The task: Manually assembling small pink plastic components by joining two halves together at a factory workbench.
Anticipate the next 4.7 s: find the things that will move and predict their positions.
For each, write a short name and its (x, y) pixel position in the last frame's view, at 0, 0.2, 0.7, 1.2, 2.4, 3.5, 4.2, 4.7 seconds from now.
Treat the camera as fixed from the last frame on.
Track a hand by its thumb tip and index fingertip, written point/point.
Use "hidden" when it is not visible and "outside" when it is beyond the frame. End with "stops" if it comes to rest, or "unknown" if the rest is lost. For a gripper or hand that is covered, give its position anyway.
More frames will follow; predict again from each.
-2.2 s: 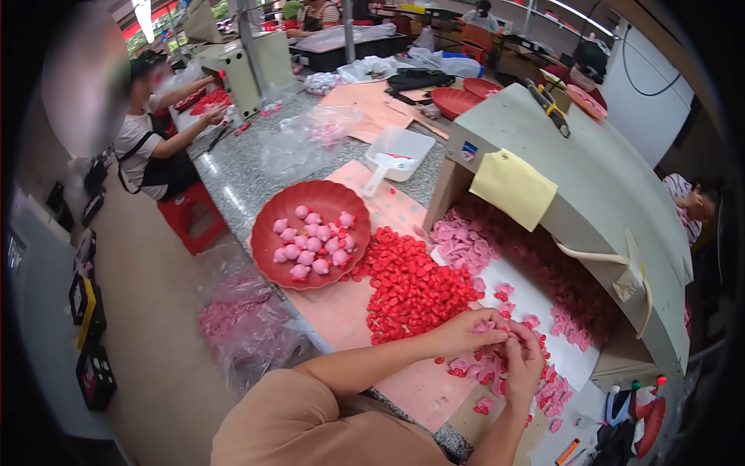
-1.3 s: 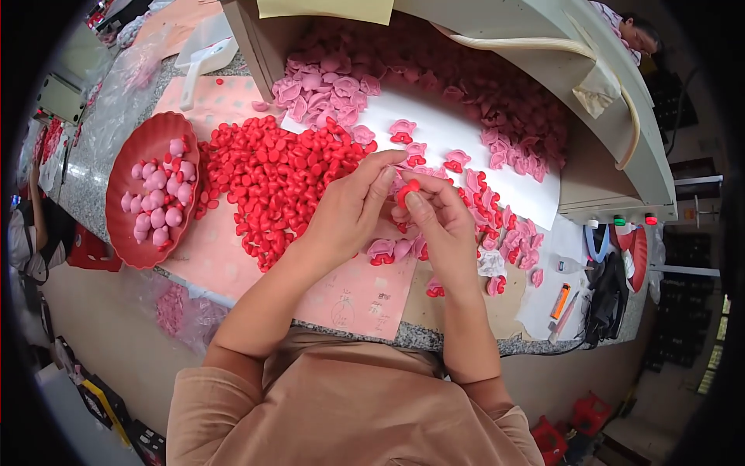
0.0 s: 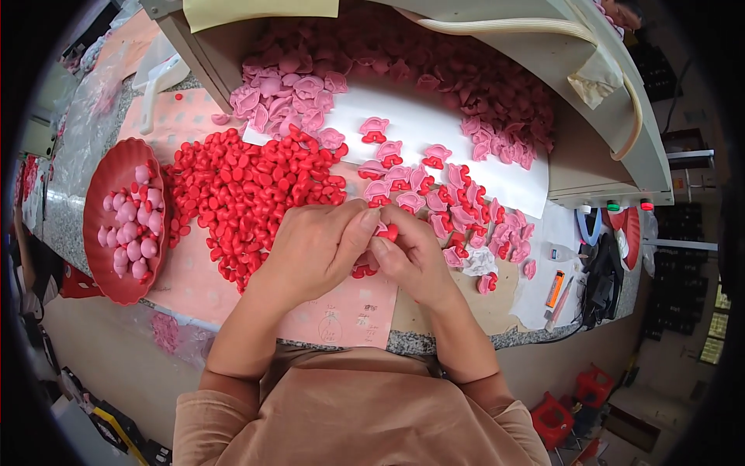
pink plastic shell piece: (380, 227) (385, 234) (384, 221) (373, 235) (353, 215) (386, 235) (386, 235) hidden
red plastic feet piece: (388, 233) (395, 240) (394, 226) (389, 239) (350, 227) (385, 247) (385, 247) hidden
pink plastic shell piece: hidden hidden hidden hidden hidden hidden (414, 81) (382, 189)
red plastic feet piece: hidden hidden hidden hidden hidden (438, 206) (488, 175) (397, 192)
left hand: (372, 218)/(362, 225) (372, 218)/(360, 236) (377, 218)/(369, 219) (364, 219)/(365, 242) (367, 222)/(336, 208) (425, 214)/(438, 195) (415, 82)/(418, 72) (377, 200)/(388, 165)
right hand: (374, 241)/(365, 227) (370, 254)/(377, 241) (378, 230)/(360, 212) (370, 242)/(376, 250) (508, 182)/(463, 202) (447, 207)/(424, 214) (497, 184)/(479, 163) (400, 207)/(399, 183)

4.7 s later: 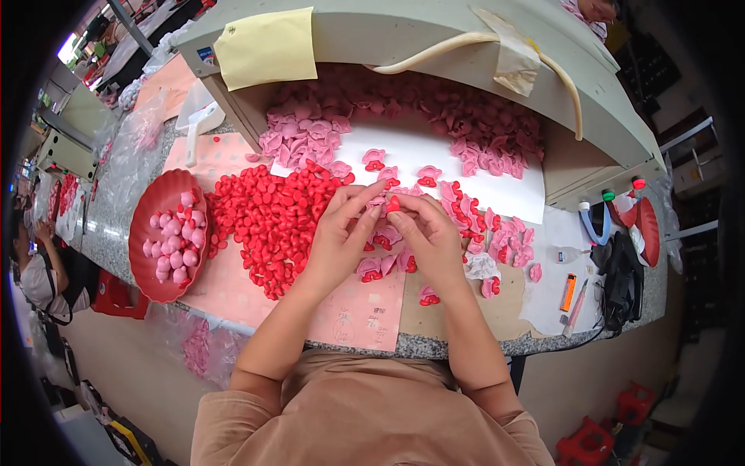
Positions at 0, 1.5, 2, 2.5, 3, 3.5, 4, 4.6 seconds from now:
pink plastic shell piece: (378, 203) (386, 246) (382, 244) (390, 238) (382, 239) (384, 238) (384, 239) (380, 254)
red plastic feet piece: (392, 205) (402, 254) (399, 244) (403, 244) (397, 247) (399, 250) (398, 249) (394, 257)
left hand: (375, 212)/(381, 183) (384, 248)/(374, 253) (380, 243)/(368, 246) (384, 239)/(375, 243) (374, 238)/(368, 238) (377, 239)/(372, 244) (381, 238)/(375, 242) (377, 249)/(370, 256)
right hand: (395, 217)/(393, 199) (385, 265)/(388, 260) (383, 251)/(384, 262) (391, 252)/(386, 239) (382, 251)/(362, 247) (384, 262)/(383, 255) (382, 262)/(380, 254) (377, 271)/(362, 263)

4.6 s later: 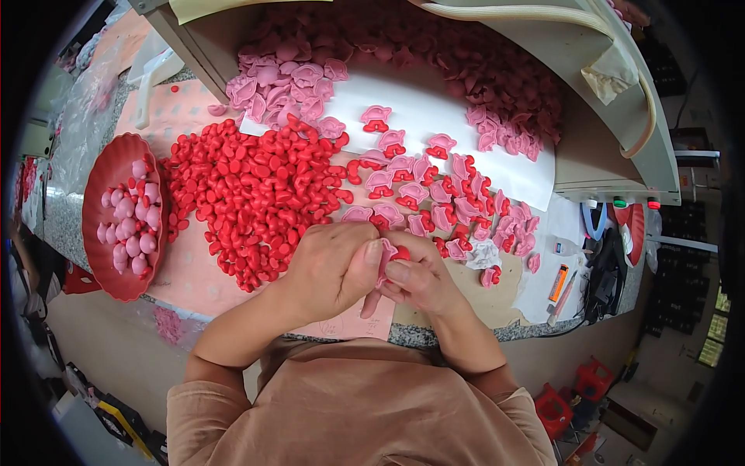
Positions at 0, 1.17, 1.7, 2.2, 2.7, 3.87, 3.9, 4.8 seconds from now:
red plastic feet piece: (402, 254) (428, 220) (429, 213) (428, 206) (422, 256) (423, 233) (422, 231) (406, 253)
left hand: (384, 249)/(372, 252) (402, 227)/(398, 221) (405, 233)/(392, 228) (405, 221)/(391, 215) (402, 262)/(390, 243) (408, 248)/(382, 239) (408, 249)/(382, 239) (394, 264)/(376, 249)
right hand: (381, 271)/(361, 258) (415, 221)/(404, 218) (413, 215)/(413, 218) (417, 209)/(416, 214) (403, 257)/(411, 242) (405, 250)/(405, 238) (406, 249)/(405, 236) (384, 273)/(399, 255)

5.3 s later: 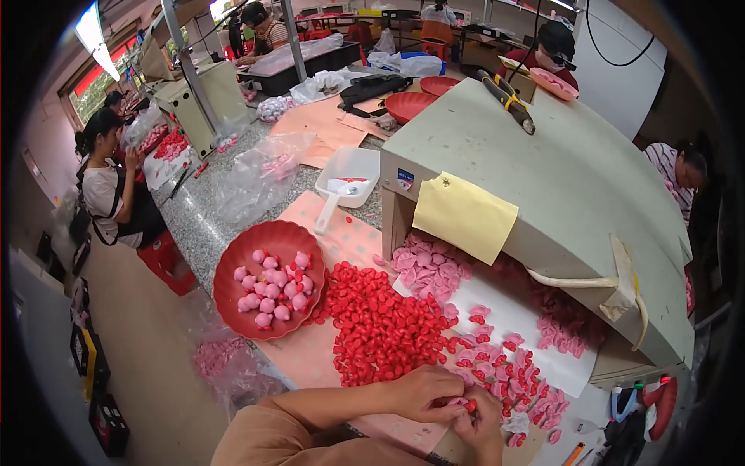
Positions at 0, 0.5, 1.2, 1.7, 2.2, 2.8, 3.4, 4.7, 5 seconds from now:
pink plastic shell piece: (459, 403) (461, 401) (462, 405) (470, 391) hidden hidden (468, 386) stops
red plastic feet piece: (470, 405) (473, 404) (474, 409) (480, 397) (509, 385) (495, 399) (471, 396) (469, 391) (466, 389)
left hand: (459, 411)/(447, 399) (462, 411)/(450, 397) (462, 415)/(450, 403) (466, 401)/(461, 390) (493, 388)/(485, 381) (482, 394)/(477, 388) (465, 380)/(457, 387) (471, 369)/(462, 380) (468, 367)/(457, 380)
right hand: (453, 410)/(464, 403) (455, 411)/(468, 404) (454, 412)/(467, 407) (463, 402)/(473, 396) (499, 386)/(496, 384) (483, 397)/(483, 391) (456, 399)/(468, 391) (481, 385)/(455, 395) (480, 384)/(451, 380)

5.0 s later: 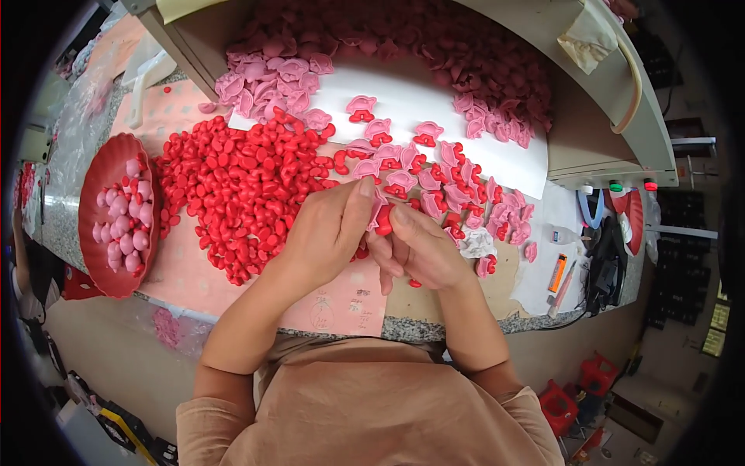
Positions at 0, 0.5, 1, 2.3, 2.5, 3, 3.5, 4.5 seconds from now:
pink plastic shell piece: (376, 210) (393, 217) (390, 206) (389, 199) (396, 202) (361, 155) (412, 101) (407, 113)
red plastic feet piece: (384, 219) (397, 229) (399, 215) (407, 204) (411, 207) (413, 154) (413, 115) (408, 126)
left hand: (368, 185)/(365, 211) (384, 210)/(379, 204) (385, 205)/(379, 202) (393, 218)/(381, 178) (394, 227)/(380, 174) (366, 178)/(351, 134) (420, 103)/(401, 97) (221, 191)/(214, 189)
right hand: (401, 206)/(359, 213) (391, 232)/(368, 224) (386, 225)/(373, 216) (407, 208)/(411, 178) (413, 208)/(419, 176) (440, 189)/(454, 155) (507, 182)/(530, 153) (307, 184)/(297, 158)

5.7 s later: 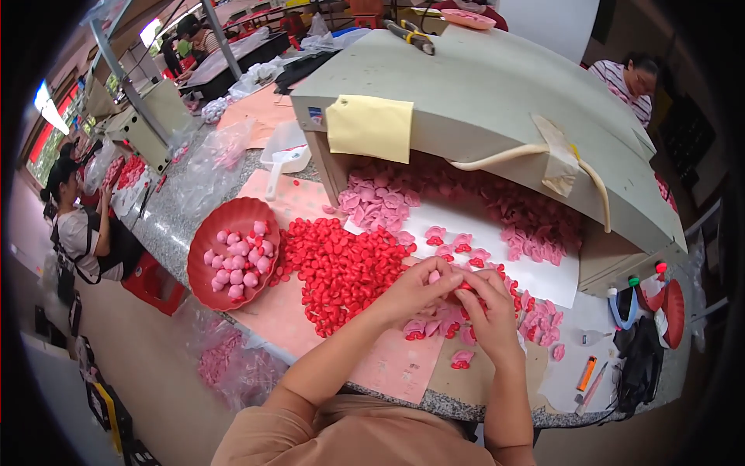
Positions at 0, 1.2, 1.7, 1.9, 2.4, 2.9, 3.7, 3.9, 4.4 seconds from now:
pink plastic shell piece: (435, 277) (432, 273) (438, 293) (443, 287) (452, 288) (448, 304) (445, 301) (447, 295) (448, 291)
red plastic feet piece: (464, 285) (499, 280) (495, 290) (504, 283) (511, 291) (508, 295) (511, 294) stops
left hand: (451, 275)/(448, 281) (448, 262)/(445, 270) (457, 287)/(451, 288) (457, 284)/(451, 288) (458, 290)/(461, 284) (455, 304)/(461, 296) (456, 304)/(456, 291) (456, 297)/(457, 286) (457, 293)/(462, 280)
right hand: (462, 293)/(460, 272) (497, 284)/(498, 264) (491, 295)/(493, 277) (500, 286)/(500, 269) (504, 294)/(508, 276) stops

